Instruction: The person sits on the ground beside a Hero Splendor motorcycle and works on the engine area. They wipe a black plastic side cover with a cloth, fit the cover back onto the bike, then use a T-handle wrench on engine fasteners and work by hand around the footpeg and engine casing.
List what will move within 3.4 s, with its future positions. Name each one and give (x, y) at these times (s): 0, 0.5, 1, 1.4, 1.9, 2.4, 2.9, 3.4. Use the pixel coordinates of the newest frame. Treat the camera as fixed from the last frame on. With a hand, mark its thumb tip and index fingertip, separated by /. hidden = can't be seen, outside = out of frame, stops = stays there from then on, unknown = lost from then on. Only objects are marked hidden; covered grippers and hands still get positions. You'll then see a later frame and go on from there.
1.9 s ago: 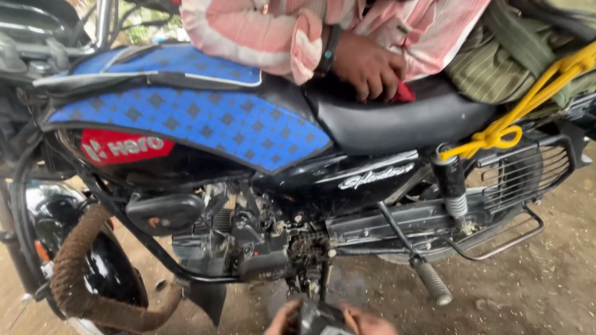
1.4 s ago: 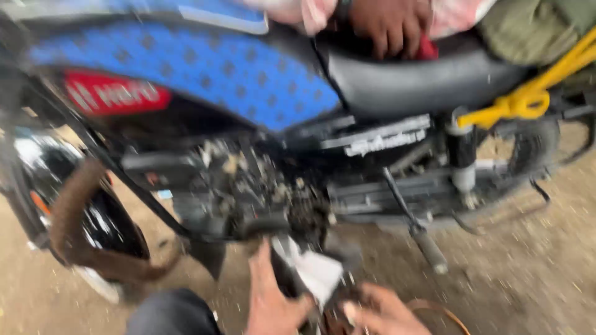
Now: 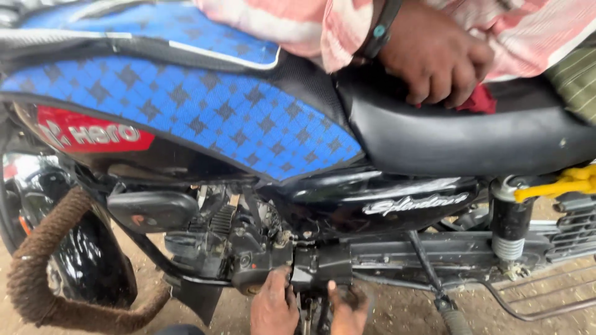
black plastic sprocket cover: (321, 267) (325, 266) (322, 266) (330, 254) (337, 252) (336, 250) (337, 253) (332, 250)
left hand: (287, 290)/(284, 266) (305, 271)/(303, 251) (301, 285)/(307, 259) (303, 278)/(316, 248) (312, 278)/(322, 252) (308, 275)/(317, 249) (306, 279)/(317, 252) (305, 275)/(315, 246)

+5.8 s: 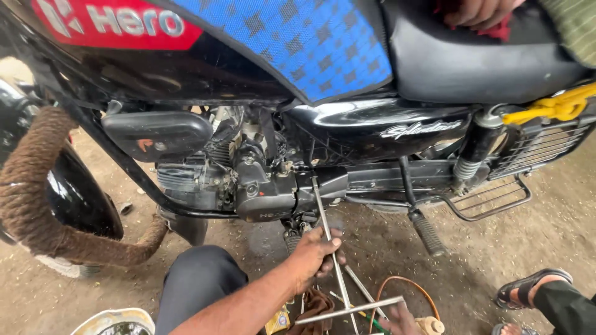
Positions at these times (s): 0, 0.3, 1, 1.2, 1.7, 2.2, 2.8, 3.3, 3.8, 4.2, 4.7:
steel T-handle wrench: (333, 256) (358, 276) (381, 290) (384, 292) (381, 291) (345, 286) (365, 299) (368, 299) (359, 290) (354, 277) (356, 282)
left hand: (340, 243)/(341, 236) (341, 248)/(341, 242) (321, 265)/(317, 262) (320, 266)/(317, 261) (315, 297)/(327, 289) (310, 278)/(312, 277) (320, 287)/(322, 285) (310, 287)/(311, 286) (318, 272)/(323, 265) (323, 277)/(329, 274) (315, 267)/(320, 262)

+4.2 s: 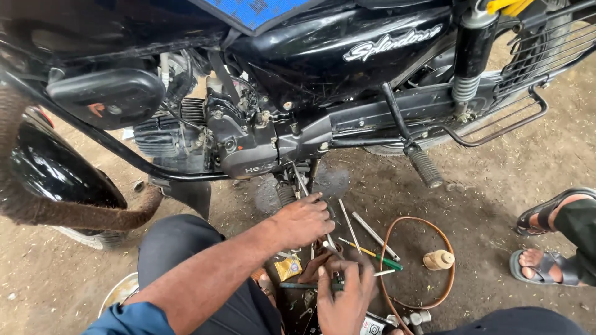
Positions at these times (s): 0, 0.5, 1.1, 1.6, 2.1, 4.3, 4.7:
steel T-handle wrench: (315, 212) (311, 214) (298, 211) (299, 216) (308, 216) (268, 191) (307, 198)
left hand: (317, 229)/(323, 226) (308, 220)/(313, 216) (308, 222)/(311, 219) (307, 226)/(311, 222) (314, 224)/(315, 223) (322, 220)/(323, 209) (328, 214)/(328, 203)
right hand: (321, 262)/(313, 266) (348, 264)/(369, 248) (348, 256)/(336, 262) (336, 244)/(317, 260) (352, 239)/(326, 246) unknown

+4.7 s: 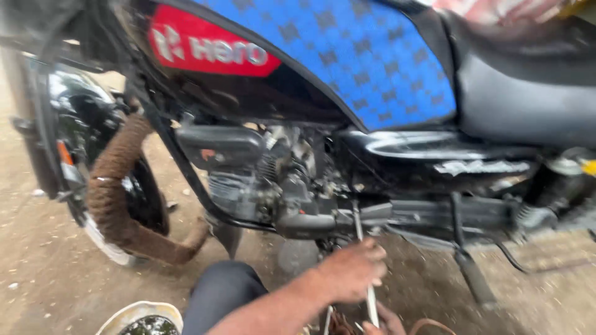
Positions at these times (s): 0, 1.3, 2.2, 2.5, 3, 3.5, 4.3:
steel T-handle wrench: (368, 274) (340, 304) (404, 279) stops
brown cloth rag: hidden hidden (339, 330) (357, 319) (390, 326) stops
chrome gear shift lever: hidden hidden outside hidden hidden hidden (362, 304)
left hand: (375, 292)/(376, 279) (340, 311)/(348, 286) (361, 278)/(355, 268) (355, 278)/(350, 267) (353, 277)/(351, 263) (354, 278)/(354, 267) (351, 298)/(357, 300)
right hand: (369, 327)/(369, 301) (338, 330)/(339, 310) outside/(329, 326) (375, 311)/(375, 318) outside outside outside/(421, 312)

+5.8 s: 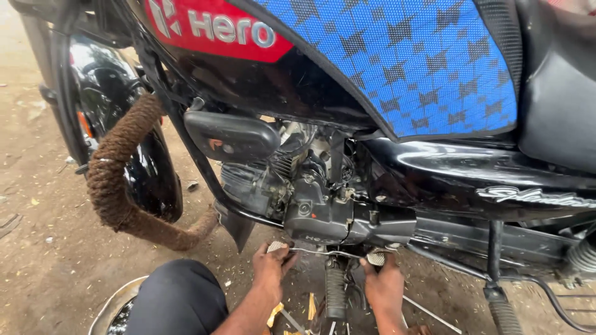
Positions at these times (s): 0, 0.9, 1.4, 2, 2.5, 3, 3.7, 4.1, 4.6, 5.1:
left hand: (285, 247)/(267, 243) (279, 244)/(276, 245) (319, 256)/(321, 262) (357, 278)/(331, 252) (345, 281)/(319, 262) (326, 317)/(325, 321) (318, 254)/(318, 246) (321, 254)/(324, 243) (322, 254)/(322, 246) (323, 257)/(324, 250)
right hand: (362, 260)/(386, 251) (379, 256)/(379, 259) (399, 301)/(399, 311) outside/(336, 324) (353, 328)/(355, 332) (334, 324)/(333, 323) (340, 276)/(345, 259) (329, 264)/(332, 253) stops

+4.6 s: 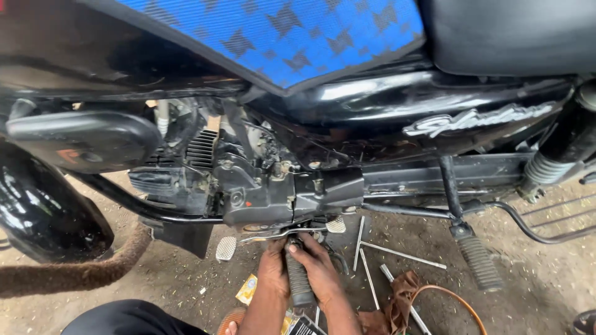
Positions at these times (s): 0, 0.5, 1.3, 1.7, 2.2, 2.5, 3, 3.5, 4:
chrome gear shift lever: (282, 234) (280, 236) (283, 236) (286, 235) (286, 235) (286, 233) (300, 233) (305, 231) (298, 233)
right hand: (291, 248)/(290, 234) (291, 250)/(293, 236) (293, 248)/(289, 239) (296, 245)/(294, 234) (296, 244)/(293, 235) (298, 242)/(294, 234) (305, 244)/(307, 233) (311, 235)/(309, 234) (304, 241)/(304, 234)

